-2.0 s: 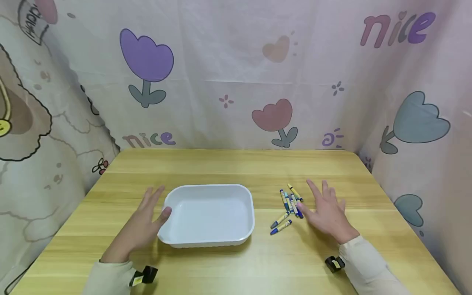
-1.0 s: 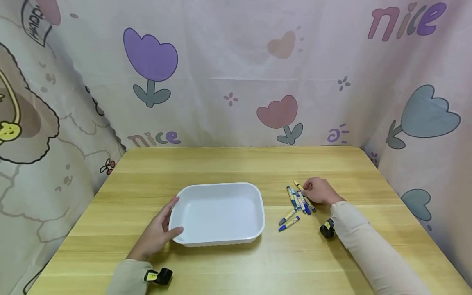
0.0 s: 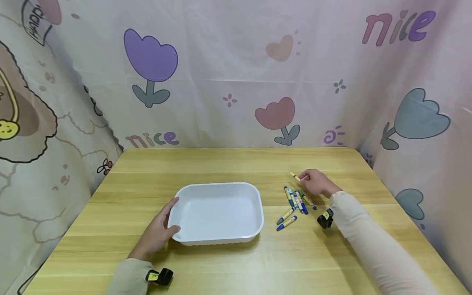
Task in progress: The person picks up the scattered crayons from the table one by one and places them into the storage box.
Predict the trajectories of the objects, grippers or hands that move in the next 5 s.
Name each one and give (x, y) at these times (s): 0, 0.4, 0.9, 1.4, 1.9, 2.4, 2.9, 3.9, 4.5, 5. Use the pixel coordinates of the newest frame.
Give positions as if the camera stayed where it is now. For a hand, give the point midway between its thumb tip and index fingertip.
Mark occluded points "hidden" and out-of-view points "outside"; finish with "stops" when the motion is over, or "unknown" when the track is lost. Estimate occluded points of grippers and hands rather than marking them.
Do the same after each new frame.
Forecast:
yellow crayon: (298, 179) (289, 173) (276, 171) (263, 176) (253, 180) (244, 185) (234, 193) (228, 201) stops
right hand: (297, 182) (288, 176) (273, 173) (259, 176) (247, 181) (236, 186) (228, 195) (224, 192) (255, 176) (283, 179)

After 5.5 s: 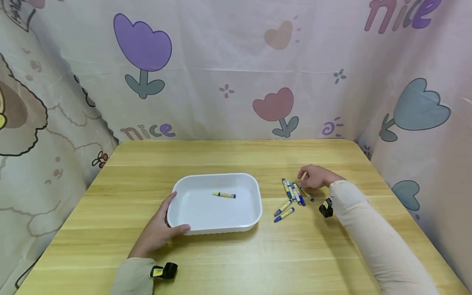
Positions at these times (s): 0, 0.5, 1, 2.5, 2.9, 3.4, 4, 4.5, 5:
green crayon: (305, 193) (305, 191) (306, 187) (272, 174) (264, 175) (252, 178) (240, 184) (230, 195) (230, 206)
right hand: (296, 184) (297, 190) (298, 185) (263, 171) (255, 173) (241, 175) (228, 183) (219, 190) (230, 182)

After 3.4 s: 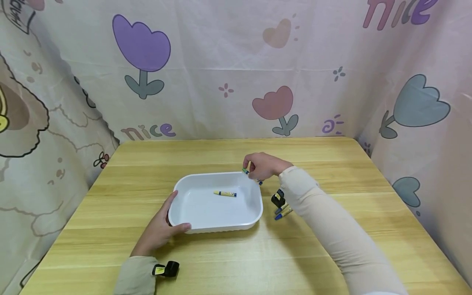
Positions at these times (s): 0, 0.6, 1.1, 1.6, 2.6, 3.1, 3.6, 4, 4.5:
green crayon: (252, 176) (240, 182) (230, 194) (230, 204) stops
blue crayon: (299, 193) (299, 193) (299, 193) (299, 193) (299, 193) (299, 193) (299, 193) (300, 192) (295, 182)
right hand: (241, 173) (228, 182) (219, 189) (230, 181) (278, 176) (290, 184) (294, 191) (294, 188) (288, 177)

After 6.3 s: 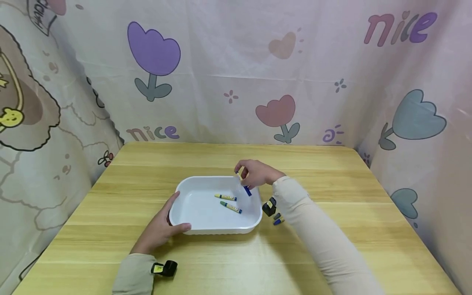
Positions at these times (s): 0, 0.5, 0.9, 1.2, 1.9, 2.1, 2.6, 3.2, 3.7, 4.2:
blue crayon: (244, 184) (231, 194) (217, 220) stops
dark blue-gray crayon: (294, 197) (294, 197) (294, 197) (294, 197) (294, 197) (294, 197) (294, 197) (295, 197) (298, 193) (290, 184)
right hand: (232, 180) (219, 191) (218, 194) (225, 188) (258, 176) (269, 177) (288, 189) (290, 196) (292, 189) (283, 179)

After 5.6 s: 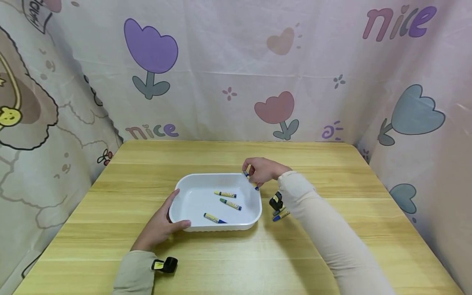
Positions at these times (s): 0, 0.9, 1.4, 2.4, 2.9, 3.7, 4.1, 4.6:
dark blue-gray crayon: (251, 181) (229, 189) (216, 215) stops
light blue crayon: (290, 191) (290, 191) (290, 191) (290, 191) (290, 191) (289, 191) (293, 185) (283, 178)
right hand: (241, 177) (217, 189) (223, 184) (260, 172) (274, 178) (286, 190) (288, 182) (276, 174)

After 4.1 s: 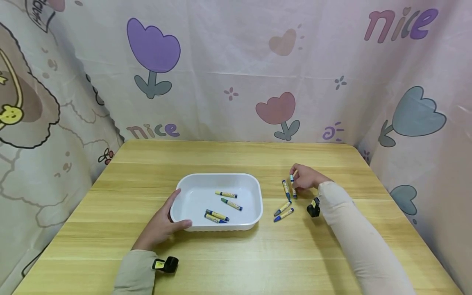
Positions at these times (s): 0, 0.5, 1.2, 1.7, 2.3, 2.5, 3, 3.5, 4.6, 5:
light blue crayon: (294, 185) (284, 178) (267, 174) (258, 174) (248, 177) (245, 179) (237, 184) (231, 200) stops
right hand: (289, 183) (277, 174) (259, 170) (249, 171) (238, 174) (233, 177) (225, 182) (232, 177) (275, 178) (277, 184)

